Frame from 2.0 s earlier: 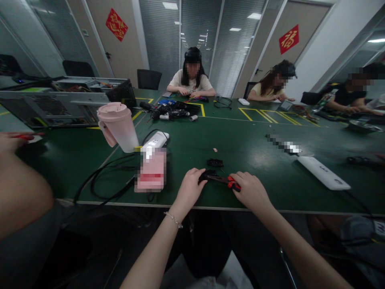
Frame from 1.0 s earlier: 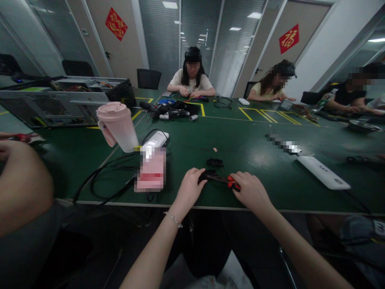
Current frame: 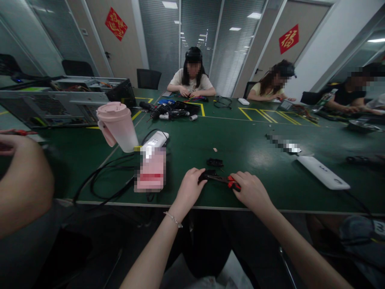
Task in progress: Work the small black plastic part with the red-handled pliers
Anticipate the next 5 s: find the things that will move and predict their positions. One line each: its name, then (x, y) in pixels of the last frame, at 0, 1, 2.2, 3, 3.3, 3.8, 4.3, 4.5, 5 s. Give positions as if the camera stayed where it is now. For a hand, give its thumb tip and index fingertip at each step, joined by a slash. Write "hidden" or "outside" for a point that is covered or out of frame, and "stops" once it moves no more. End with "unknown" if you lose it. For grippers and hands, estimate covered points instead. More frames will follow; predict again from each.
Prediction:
right hand: (236, 186)/(231, 179) (227, 187)/(231, 182) (227, 188)/(232, 182) (226, 188)/(231, 182) (226, 188)/(232, 184) (227, 188)/(235, 185) stops

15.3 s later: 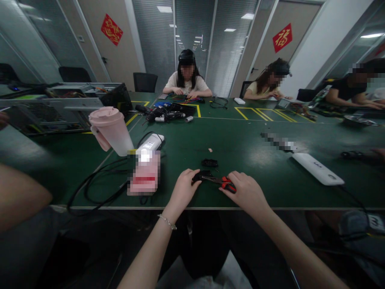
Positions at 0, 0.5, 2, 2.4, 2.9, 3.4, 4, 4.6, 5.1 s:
red-handled pliers: (223, 182) (223, 182) (223, 182) (224, 183) (233, 179) (238, 177) (241, 176) (243, 171) (244, 172)
small black plastic part: (201, 175) (201, 175) (201, 175) (201, 175) (202, 176) (202, 176) (203, 175) (201, 175) (188, 164)
left hand: (199, 181)/(202, 170) (199, 181)/(202, 170) (200, 181)/(202, 171) (200, 181)/(202, 171) (200, 181)/(201, 171) (200, 180)/(202, 171) (200, 180)/(202, 171) (199, 181)/(201, 172) (186, 171)/(185, 166)
right hand: (222, 187)/(229, 184) (222, 187)/(229, 183) (222, 188)/(229, 184) (223, 188)/(231, 184) (235, 186)/(235, 178) (244, 182)/(239, 171) (248, 183)/(244, 176) (247, 178)/(246, 167) (247, 178)/(247, 168)

